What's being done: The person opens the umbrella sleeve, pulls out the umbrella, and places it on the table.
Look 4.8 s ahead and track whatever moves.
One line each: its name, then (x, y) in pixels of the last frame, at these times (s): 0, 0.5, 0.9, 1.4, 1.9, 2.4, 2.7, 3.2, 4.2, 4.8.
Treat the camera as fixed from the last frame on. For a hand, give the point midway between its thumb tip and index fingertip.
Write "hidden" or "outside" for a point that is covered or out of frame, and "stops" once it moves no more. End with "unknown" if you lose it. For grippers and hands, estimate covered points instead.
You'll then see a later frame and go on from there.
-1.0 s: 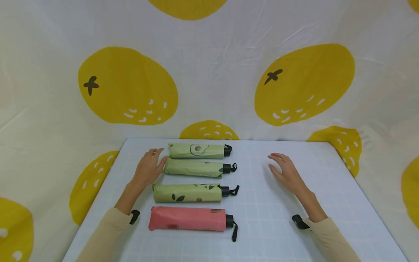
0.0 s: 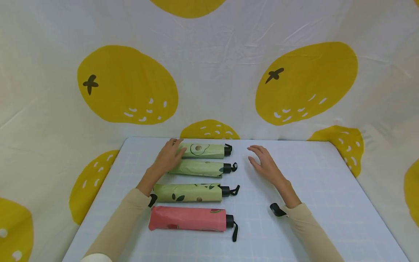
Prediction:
left hand: (183, 145) (191, 143) (196, 143) (201, 146) (203, 150) (206, 152) (210, 151) (208, 152) (210, 151) (212, 153)
right hand: (249, 154) (237, 152) (230, 150) (225, 151) (225, 152) (225, 153) (225, 153) (228, 152) (239, 154) (230, 154)

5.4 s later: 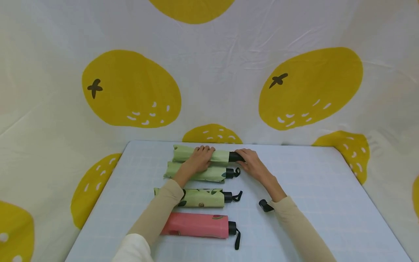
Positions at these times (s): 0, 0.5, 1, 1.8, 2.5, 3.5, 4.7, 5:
black umbrella with yellow tip: (235, 156) (235, 155) (238, 158) (239, 158) (239, 158) (247, 159) (273, 158) (279, 159)
right hand: (235, 157) (234, 157) (235, 160) (234, 158) (235, 158) (241, 160) (266, 159) (271, 159)

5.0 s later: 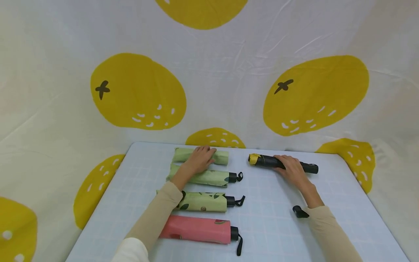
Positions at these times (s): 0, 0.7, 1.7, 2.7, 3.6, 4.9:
left hand: (215, 157) (213, 157) (209, 169) (209, 177) (209, 179) (211, 181)
right hand: (275, 164) (276, 167) (255, 171) (232, 175) (228, 178) (234, 177)

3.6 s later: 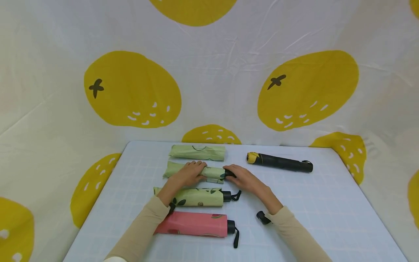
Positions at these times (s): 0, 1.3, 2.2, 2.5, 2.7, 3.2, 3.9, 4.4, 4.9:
right hand: (224, 174) (230, 173) (239, 172) (236, 172) (234, 173) (228, 173) (234, 172) stops

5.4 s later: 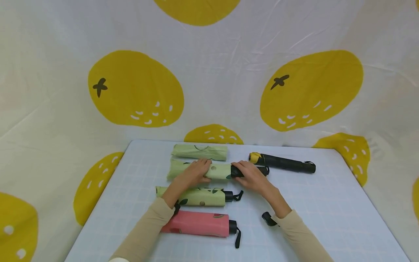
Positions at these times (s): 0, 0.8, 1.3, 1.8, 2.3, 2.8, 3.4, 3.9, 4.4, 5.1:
wrinkled black umbrella with yellow tip: (238, 171) (241, 171) (251, 172) (264, 173) (276, 175) (287, 177) (289, 179) stops
left hand: (209, 175) (210, 174) (204, 172) (204, 171) (202, 169) (200, 171) (198, 177) (201, 183) (203, 191) (208, 197)
right hand: (233, 172) (234, 173) (244, 174) (258, 174) (270, 176) (282, 179) (284, 180) (277, 181) (264, 187) (243, 192)

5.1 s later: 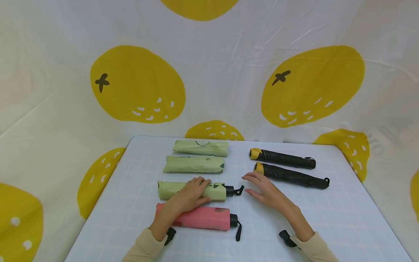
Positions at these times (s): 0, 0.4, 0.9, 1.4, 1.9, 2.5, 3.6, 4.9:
black folding umbrella with wrist loop: (230, 191) (230, 191) (230, 190) (230, 186) (230, 184) (235, 182) stops
right hand: (244, 188) (234, 190) (227, 192) (226, 189) (230, 186) (235, 185) stops

